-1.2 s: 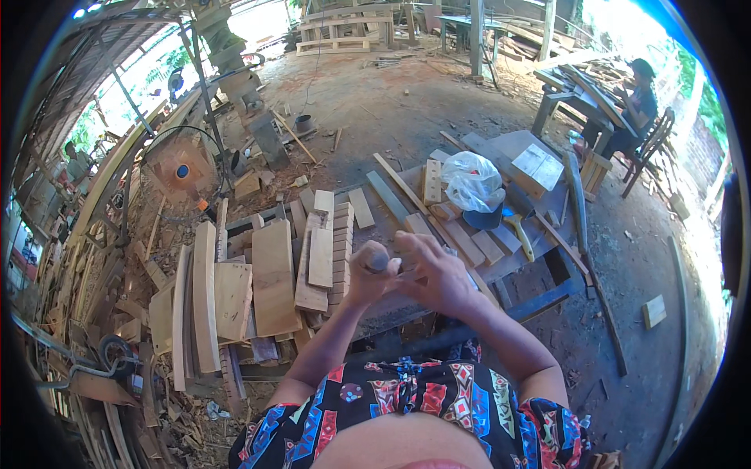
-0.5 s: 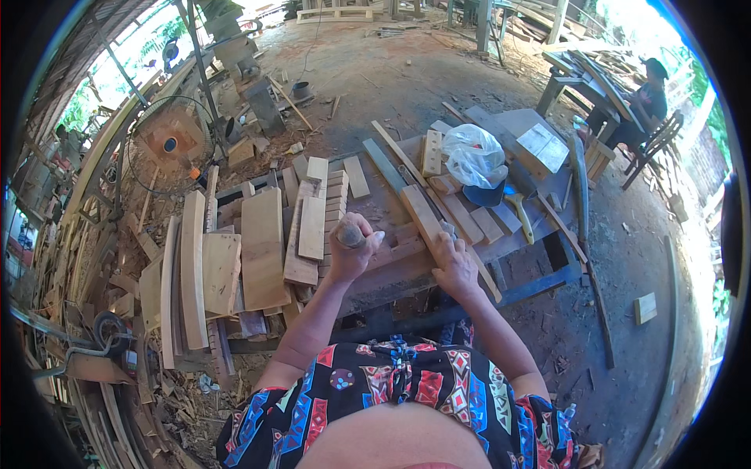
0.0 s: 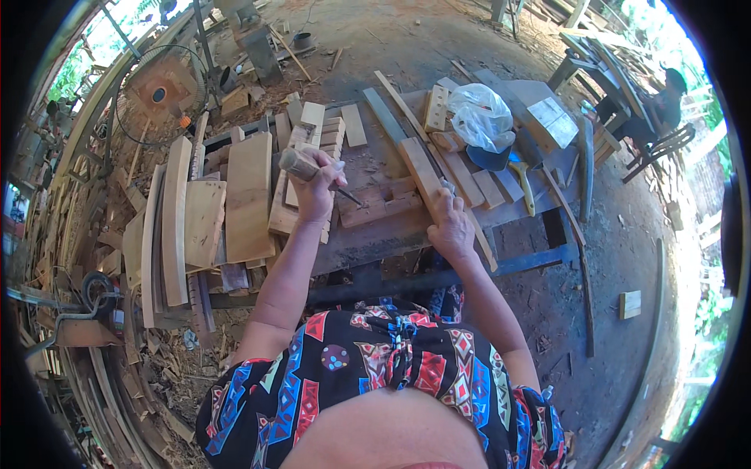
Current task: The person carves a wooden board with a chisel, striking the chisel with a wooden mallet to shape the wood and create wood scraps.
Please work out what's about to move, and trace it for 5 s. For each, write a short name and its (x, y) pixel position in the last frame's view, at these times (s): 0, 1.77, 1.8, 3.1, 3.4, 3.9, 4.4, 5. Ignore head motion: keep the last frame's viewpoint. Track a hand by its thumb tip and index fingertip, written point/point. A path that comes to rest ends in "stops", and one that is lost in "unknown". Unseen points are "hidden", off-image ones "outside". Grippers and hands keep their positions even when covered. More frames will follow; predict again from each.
wood-handled chisel: (317, 176) (337, 183) (338, 183) (361, 163) (364, 169) (390, 173) (386, 174) (355, 161)
rectangular wooden block mallet: (422, 177) (444, 201) (440, 201) (418, 185) outside (645, 59) (576, 177) (538, 161)
left hand: (338, 164)/(325, 167) (357, 175)/(345, 174) (358, 176)/(345, 175) (385, 159)/(372, 165) (390, 171)/(377, 174) (409, 185)/(404, 180) (409, 181)/(404, 175) (377, 164)/(367, 164)
right hand: (438, 227)/(444, 193) (416, 237)/(436, 220) (414, 239)/(434, 222) (421, 228)/(438, 212) (437, 85)/(459, 72) (460, 203)/(492, 154) (453, 240)/(473, 203) (455, 223)/(469, 217)

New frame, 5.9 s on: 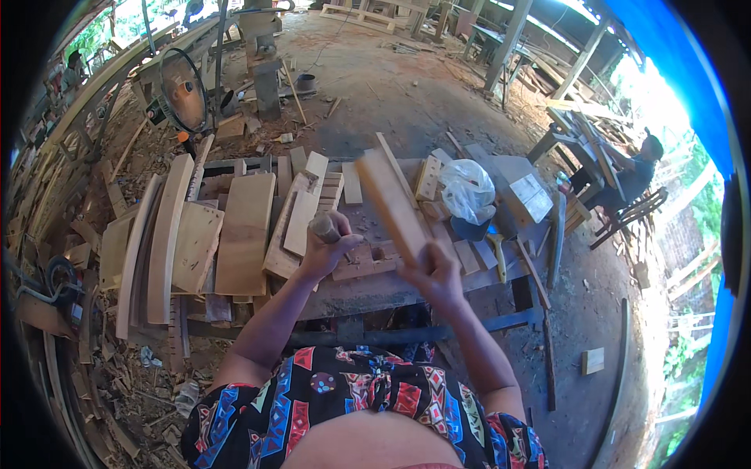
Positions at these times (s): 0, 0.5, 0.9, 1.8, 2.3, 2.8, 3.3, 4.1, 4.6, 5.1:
wood-handled chisel: (329, 233) (360, 237) (350, 235) (337, 241) (338, 254) (331, 244) (336, 253) (327, 248) (332, 251) (334, 241)
rectangular wooden block mallet: (393, 209) (404, 222) (399, 240) (404, 264) (467, 215) (402, 268) (403, 267) (404, 266) (426, 228) (402, 268)
left hand: (356, 236)/(344, 234) (381, 248)/(371, 243) (372, 245)/(362, 239) (366, 247)/(353, 246) (365, 258)/(356, 254) (358, 247)/(346, 242) (364, 254)/(352, 250) (357, 251)/(344, 247) (361, 254)/(348, 252) (365, 245)/(352, 241)
right hand: (409, 264)/(424, 251) (437, 281)/(451, 245) (424, 303)/(437, 273) (402, 303)/(419, 299) (438, 258)/(443, 254) (402, 308)/(420, 294) (403, 308)/(420, 295) (403, 308)/(422, 290) (415, 281)/(429, 270) (399, 309)/(418, 298)

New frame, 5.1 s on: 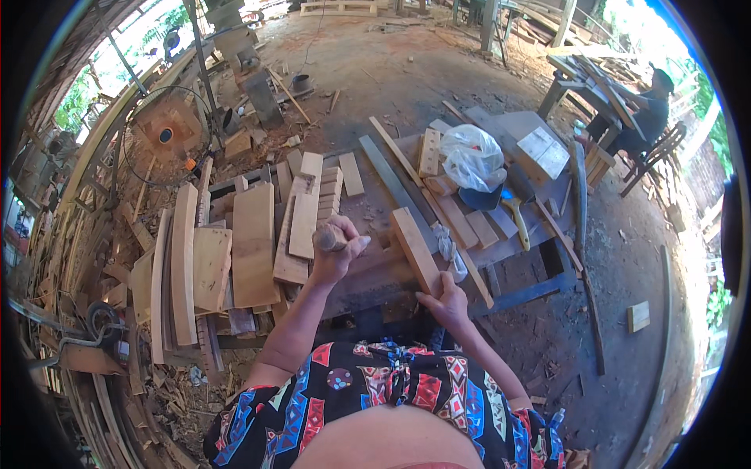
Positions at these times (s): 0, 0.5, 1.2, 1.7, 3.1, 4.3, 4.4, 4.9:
wood-handled chisel: (332, 240) (325, 225) (356, 218) (389, 216) (307, 238) (339, 215) (335, 229) (331, 225)
rectangular wooden block mallet: (417, 252) (416, 250) (418, 248) (428, 214) (422, 263) (406, 128) (350, 222) (414, 247)
left hand: (365, 238)/(351, 236) (350, 218)/(338, 220) (385, 223)/(373, 223) (409, 224)/(406, 214) (328, 228)/(319, 228) (367, 216)/(356, 223) (364, 212)/(355, 221) (359, 228)/(345, 226)
right hand: (419, 295)/(439, 281) (418, 294)/(437, 277) (426, 289)/(441, 279) (460, 276)/(472, 247) (434, 307)/(453, 294) (390, 252)/(405, 195) (407, 268)/(422, 230) (421, 289)/(442, 281)

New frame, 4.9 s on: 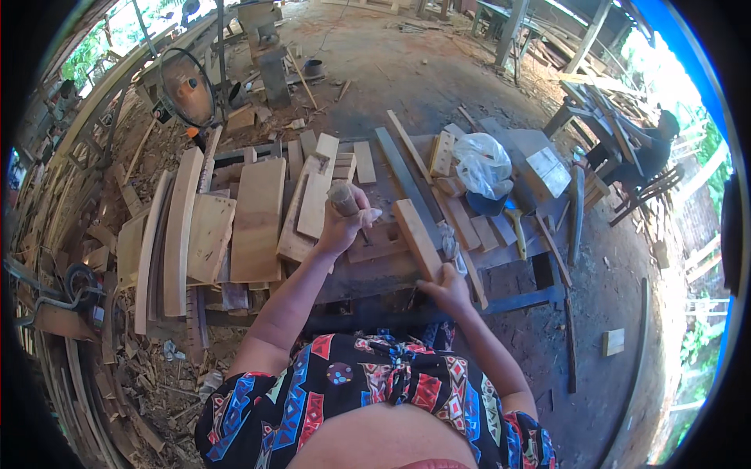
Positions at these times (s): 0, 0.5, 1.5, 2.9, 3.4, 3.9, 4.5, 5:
wood-handled chisel: (349, 208) (376, 210) (370, 198) (393, 204) (413, 207) (410, 207) (357, 191) (336, 193)
rectangular wooden block mallet: (419, 242) (413, 242) (412, 241) (436, 211) (484, 196) (557, 190) (424, 230) (409, 239)
left hand: (376, 214)/(361, 211) (398, 236)/(389, 224) (398, 202)/(388, 204) (409, 209)/(405, 205) (426, 217)/(421, 211) (424, 217)/(420, 211) (376, 193)/(370, 197) (348, 184)/(342, 180)
right hand: (422, 283)/(442, 279) (414, 284)/(436, 275) (414, 284)/(435, 274) (443, 268)/(460, 254) (489, 276)/(506, 245) (505, 275)/(517, 243) (427, 277)/(448, 267) (416, 284)/(437, 272)

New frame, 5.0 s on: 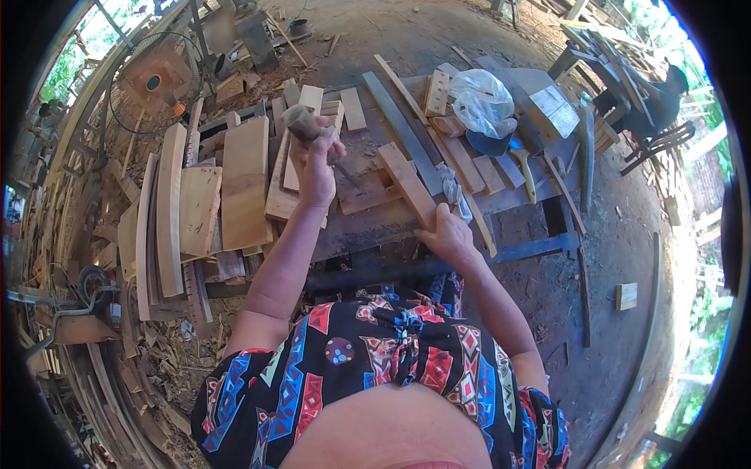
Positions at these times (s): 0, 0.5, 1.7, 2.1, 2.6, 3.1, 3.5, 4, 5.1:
wood-handled chisel: (317, 141) (334, 132) (348, 126) (347, 129) (342, 125) (353, 135) (360, 135) (367, 145) (376, 150)
rectangular wooden block mallet: (407, 185) (409, 186) (368, 96) (380, 106) (406, 171) (404, 172) (406, 171) (411, 171) (410, 186)
left hand: (329, 130)/(322, 127) (358, 124)/(347, 123) (368, 123)/(355, 116) (369, 129)/(357, 123) (368, 128)/(355, 131) (378, 145)/(370, 140) (384, 145)/(378, 142) (391, 158)/(383, 156) (397, 167)/(389, 160)
right hand: (418, 233)/(441, 219) (418, 233)/(442, 220) (413, 137)/(428, 102) (427, 158)/(438, 129) (414, 215)/(436, 203) (414, 218)/(435, 203) (415, 215)/(436, 202) (419, 213)/(439, 205) (413, 234)/(435, 224)

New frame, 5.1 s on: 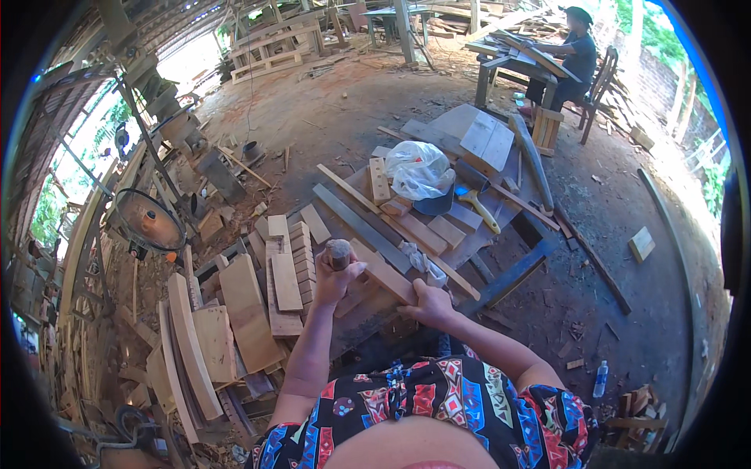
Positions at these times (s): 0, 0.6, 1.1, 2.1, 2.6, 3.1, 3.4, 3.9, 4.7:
wood-handled chisel: (338, 257) (330, 259) (334, 263) (328, 251) (297, 276) (320, 261) (344, 254) (363, 256) (367, 257)
rectangular wooden block mallet: (384, 272) (382, 285) (390, 244) (398, 221) (392, 278) (391, 275) (424, 167) (483, 152) (518, 181)
left hand: (360, 264)/(352, 261) (355, 263)/(344, 257) (355, 265)/(346, 261) (348, 255)/(343, 255) (310, 261)/(306, 264) (346, 260)/(339, 261) (365, 262)/(356, 259) (379, 269)/(377, 253) (381, 271)/(379, 256)
right hand: (402, 311)/(418, 294) (405, 315)/(416, 298) (414, 294)/(428, 272) (423, 289)/(435, 270) (413, 314)/(429, 296) (414, 311)/(431, 293) (423, 267)/(437, 245) (436, 276)/(450, 240) (445, 292)/(455, 256)

